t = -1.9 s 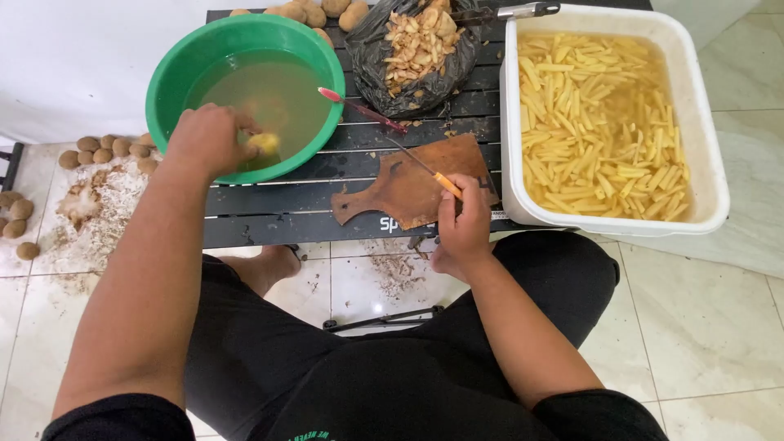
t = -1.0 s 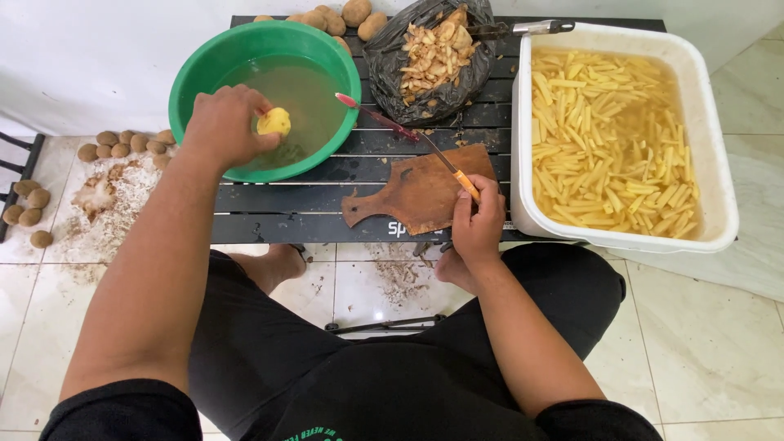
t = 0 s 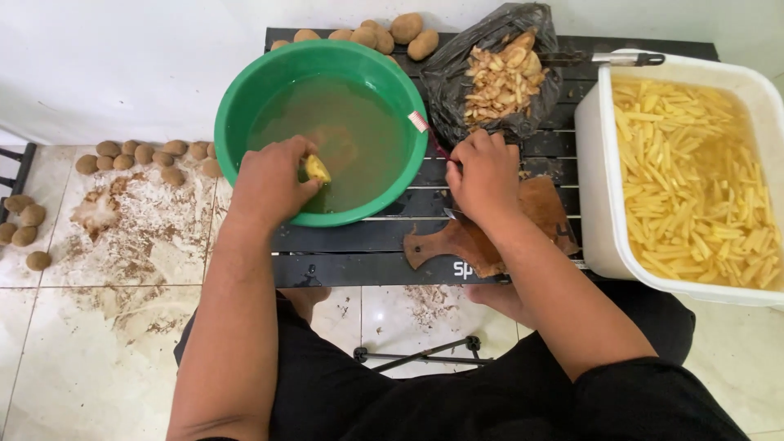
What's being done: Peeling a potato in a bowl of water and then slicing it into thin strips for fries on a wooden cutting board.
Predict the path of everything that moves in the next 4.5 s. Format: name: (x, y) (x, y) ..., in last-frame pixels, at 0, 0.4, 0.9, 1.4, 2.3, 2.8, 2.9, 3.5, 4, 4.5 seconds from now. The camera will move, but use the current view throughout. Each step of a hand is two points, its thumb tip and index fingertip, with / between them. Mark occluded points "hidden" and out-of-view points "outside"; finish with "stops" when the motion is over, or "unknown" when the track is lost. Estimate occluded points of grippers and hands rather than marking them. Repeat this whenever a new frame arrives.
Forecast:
red toothbrush: (435, 138) (387, 117) (326, 168) (322, 171) (323, 163) (331, 165) (339, 168) (330, 171) (318, 170) (321, 173)
left hand: (316, 185)/(311, 158) (318, 179)/(311, 160) (316, 182)/(295, 163) (317, 182)/(301, 158) (324, 172)/(305, 174) (322, 171)/(299, 161) (319, 172)/(299, 159) (323, 175)/(305, 158) (323, 175)/(306, 156) (313, 164)/(311, 159)
right hand: (451, 167)/(456, 163) (413, 135)/(408, 123) (349, 179)/(359, 194) (337, 179)/(352, 196) (342, 170)/(350, 176) (353, 175)/(346, 177) (362, 177)/(354, 174) (348, 176)/(357, 186) (329, 167)/(343, 184) (338, 178)/(350, 184)

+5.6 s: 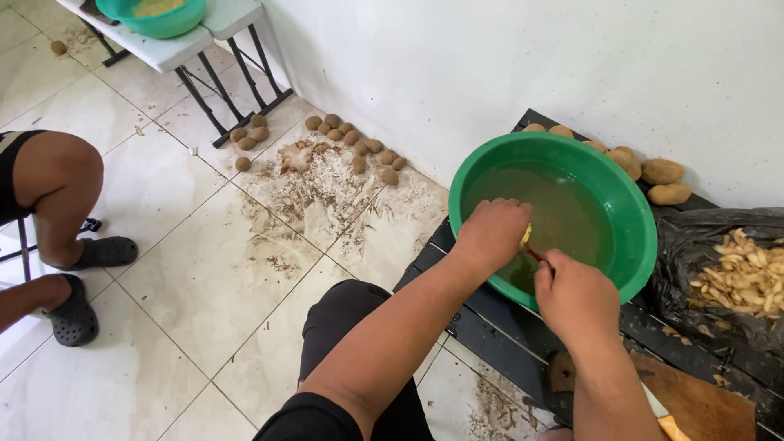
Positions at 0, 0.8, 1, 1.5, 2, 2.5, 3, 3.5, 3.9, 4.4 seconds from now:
right hand: (546, 266)/(540, 276) (547, 262)/(545, 264) (555, 271)/(551, 272) (552, 262)/(547, 271) (545, 260)/(540, 262) (549, 272)/(544, 269) (559, 267)/(547, 266) (560, 269)/(547, 263) (560, 270)/(547, 272) (551, 264)/(546, 283)

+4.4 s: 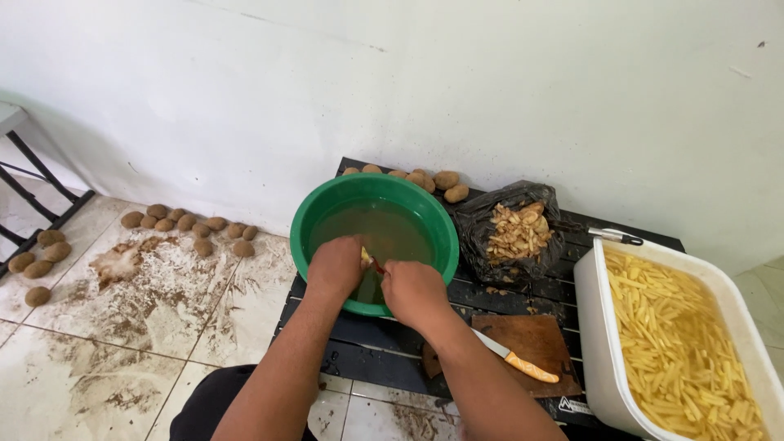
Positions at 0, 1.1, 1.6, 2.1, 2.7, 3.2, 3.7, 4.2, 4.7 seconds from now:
peeled yellow potato: (364, 256) (367, 257) (366, 255) (364, 253) (364, 253) (365, 256) (363, 257) (364, 257) (377, 247)
red toothbrush: (379, 266) (391, 269) (383, 262) (378, 260) (379, 264) (438, 245) (470, 275) stops
left hand: (367, 262)/(359, 258) (362, 266)/(354, 254) (365, 264)/(354, 260) (363, 264)/(350, 255) (364, 262)/(350, 249) (369, 267)/(356, 254) (367, 268)/(356, 251) (367, 268)/(359, 252) (373, 260)/(373, 239)
right hand: (389, 274)/(393, 291) (400, 281)/(400, 284) (392, 274)/(397, 286) (387, 268)/(392, 282) (387, 278)/(391, 288) (458, 255)/(450, 244) (485, 288)/(482, 280) (513, 341)/(515, 333) (520, 370)/(528, 370)

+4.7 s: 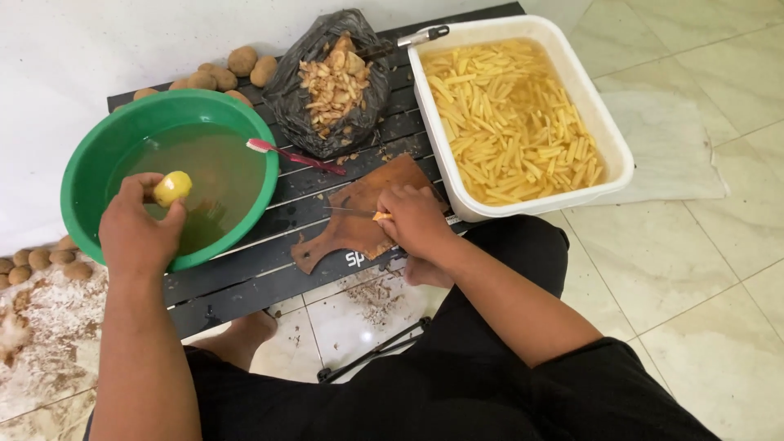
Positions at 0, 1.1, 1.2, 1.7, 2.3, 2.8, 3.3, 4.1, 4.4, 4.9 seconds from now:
peeled yellow potato: (173, 187) (364, 209) (372, 210) (373, 209) (373, 213) (374, 212) (382, 212) stops
orange-handled knife: (372, 214) (423, 219) (424, 219) (417, 224) (417, 226) (422, 211) (412, 214) (398, 207) (387, 209) (404, 210)
left hand: (177, 203)/(160, 182) (363, 220)/(370, 201) (370, 222)/(379, 204) (372, 220)/(380, 204) (374, 224)/(378, 209) (375, 222)/(381, 210) (378, 224)/(391, 211) (376, 226)/(388, 213) (372, 224)/(384, 218) (376, 225)/(389, 210)
right hand: (383, 219)/(387, 216) (424, 237)/(409, 213) (427, 238)/(410, 215) (422, 239)/(405, 221) (422, 240)/(406, 220) (436, 235)/(421, 218) (435, 242)/(416, 221) (422, 242)/(396, 217) (416, 245)/(388, 217) (423, 243)/(406, 217)

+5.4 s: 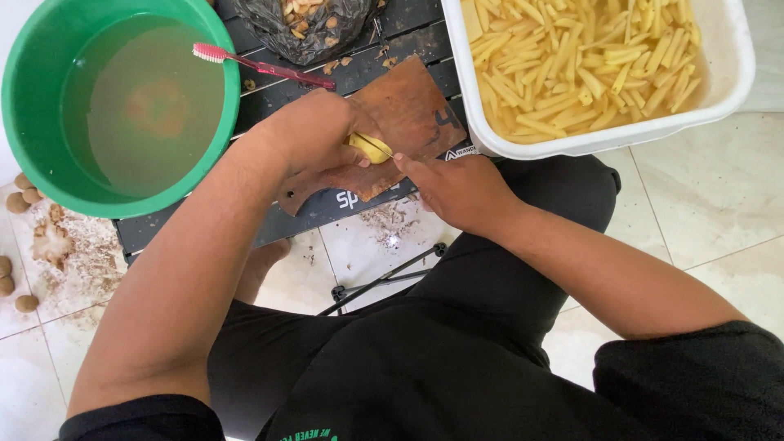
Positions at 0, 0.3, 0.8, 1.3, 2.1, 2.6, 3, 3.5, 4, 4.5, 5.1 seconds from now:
orange-handled knife: (388, 154) (387, 154) (397, 156) (435, 146) (402, 158) (391, 152) (387, 151) (396, 156) (397, 157) (401, 154) (412, 163)
left hand: (365, 163)/(381, 144) (365, 161)/(384, 144) (366, 162)/(386, 135) (371, 164)/(380, 142) (371, 154)/(387, 138) (367, 155)/(384, 140) (365, 153)/(383, 138) (369, 153)/(385, 137) (369, 156)/(379, 117) (368, 162)/(369, 143) (362, 156)/(379, 143)
right hand: (416, 184)/(407, 169) (409, 182)/(409, 173) (419, 183)/(402, 157) (454, 165)/(441, 134) (439, 190)/(410, 160) (428, 183)/(393, 157) (421, 178)/(388, 152) (428, 185)/(403, 162) (428, 186)/(408, 164) (423, 180)/(417, 156) (435, 190)/(425, 161)

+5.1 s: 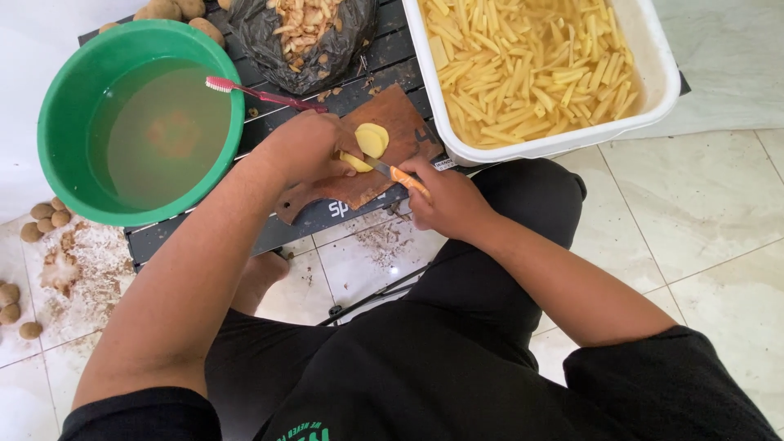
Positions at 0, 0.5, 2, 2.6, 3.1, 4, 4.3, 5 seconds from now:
orange-handled knife: (392, 173) (390, 178) (374, 166) (370, 165) (379, 170) (373, 174) (379, 182) (386, 180)
left hand: (348, 169)/(363, 158) (353, 171)/(366, 158) (351, 171)/(362, 161) (352, 168)/(361, 158) (353, 171)/(362, 155) (352, 179)/(348, 168) (351, 176)/(348, 171) (351, 179)/(344, 175)
right hand: (412, 195)/(403, 172) (431, 203)/(402, 178) (409, 196)/(379, 168) (399, 195)/(365, 167) (416, 205)/(385, 174) (398, 206)/(378, 174) (406, 209)/(383, 183) (404, 197)/(398, 177)

